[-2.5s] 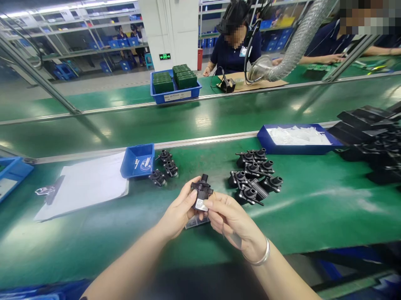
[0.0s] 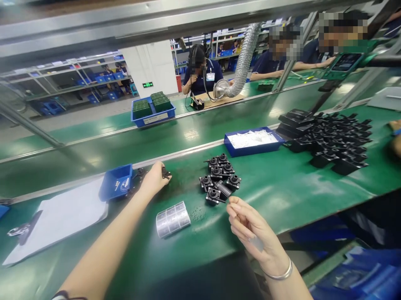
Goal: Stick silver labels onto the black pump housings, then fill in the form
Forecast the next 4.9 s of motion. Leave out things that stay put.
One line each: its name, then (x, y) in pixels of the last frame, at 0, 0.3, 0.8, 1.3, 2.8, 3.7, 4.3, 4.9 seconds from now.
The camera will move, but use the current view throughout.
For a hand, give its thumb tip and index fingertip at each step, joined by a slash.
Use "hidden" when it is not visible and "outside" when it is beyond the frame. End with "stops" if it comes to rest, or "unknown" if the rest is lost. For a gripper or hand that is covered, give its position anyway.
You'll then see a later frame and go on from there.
black pump housing: (165, 173) (161, 175) (155, 178) stops
black pump housing: (206, 182) (206, 182) (200, 181) (167, 199) (164, 203) (164, 203) (163, 202) (151, 199)
small silver label: hidden (229, 215) (222, 212) (184, 214) (164, 212) (162, 213) (165, 214) (150, 209)
left hand: (170, 176)/(168, 167) (163, 181)/(164, 173) (203, 187)/(205, 175) (164, 195)/(167, 191) (154, 197)/(166, 192) (157, 200)/(166, 192) (162, 207)/(165, 192) (162, 207)/(157, 192)
right hand: (233, 204)/(231, 203) (233, 205)/(231, 201) (228, 209)/(227, 203) (186, 210)/(191, 207) (165, 207)/(178, 205) (162, 207)/(178, 204) (162, 208)/(177, 203) (181, 199)/(188, 199)

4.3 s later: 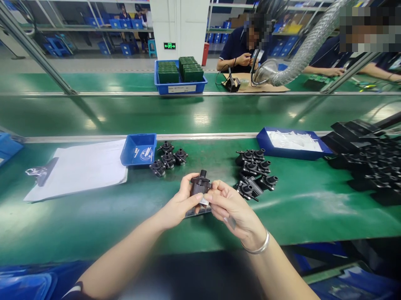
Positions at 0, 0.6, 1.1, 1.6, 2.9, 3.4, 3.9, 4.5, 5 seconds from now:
black pump housing: (200, 187) (189, 180) (188, 179) (182, 176) (171, 169) stops
black pump housing: (246, 191) (246, 191) (246, 191) (246, 191) (205, 178) (198, 185) stops
small silver label: (204, 200) (185, 190) hidden hidden hidden hidden hidden hidden hidden
small silver label: hidden hidden hidden hidden (254, 209) (206, 199) (199, 196) stops
left hand: (202, 193)/(200, 176) (203, 193)/(192, 174) (196, 182)/(189, 172) (189, 181)/(182, 168) (208, 175)/(211, 168) (195, 180)/(199, 172) stops
right hand: (206, 195)/(218, 192) (225, 189)/(229, 191) (237, 198)/(240, 199) (293, 209)/(292, 202) (263, 209)/(266, 202) (213, 197)/(218, 190) (206, 192)/(211, 188) stops

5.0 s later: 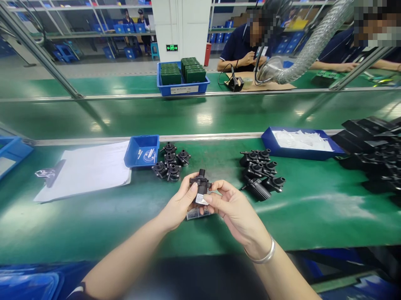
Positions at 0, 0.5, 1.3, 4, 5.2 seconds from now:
black pump housing: (201, 186) (201, 186) (192, 184) hidden hidden
small silver label: (202, 199) (201, 200) (190, 196) hidden hidden
left hand: (196, 184)/(200, 175) (197, 184)/(201, 176) (204, 194)/(196, 176) unknown
right hand: (207, 196)/(215, 192) (206, 197)/(214, 193) (225, 188)/(230, 187) outside unknown

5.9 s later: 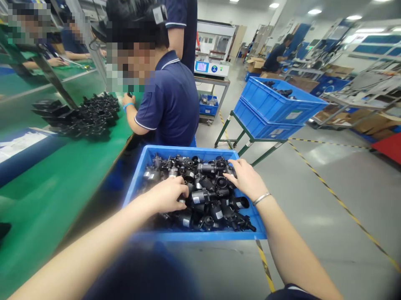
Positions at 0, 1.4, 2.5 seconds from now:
left hand: (186, 205)/(190, 199) (143, 217)/(146, 201) (151, 198)/(151, 184)
right hand: (224, 175)/(226, 164) (188, 166)/(183, 157) (221, 172)/(222, 165)

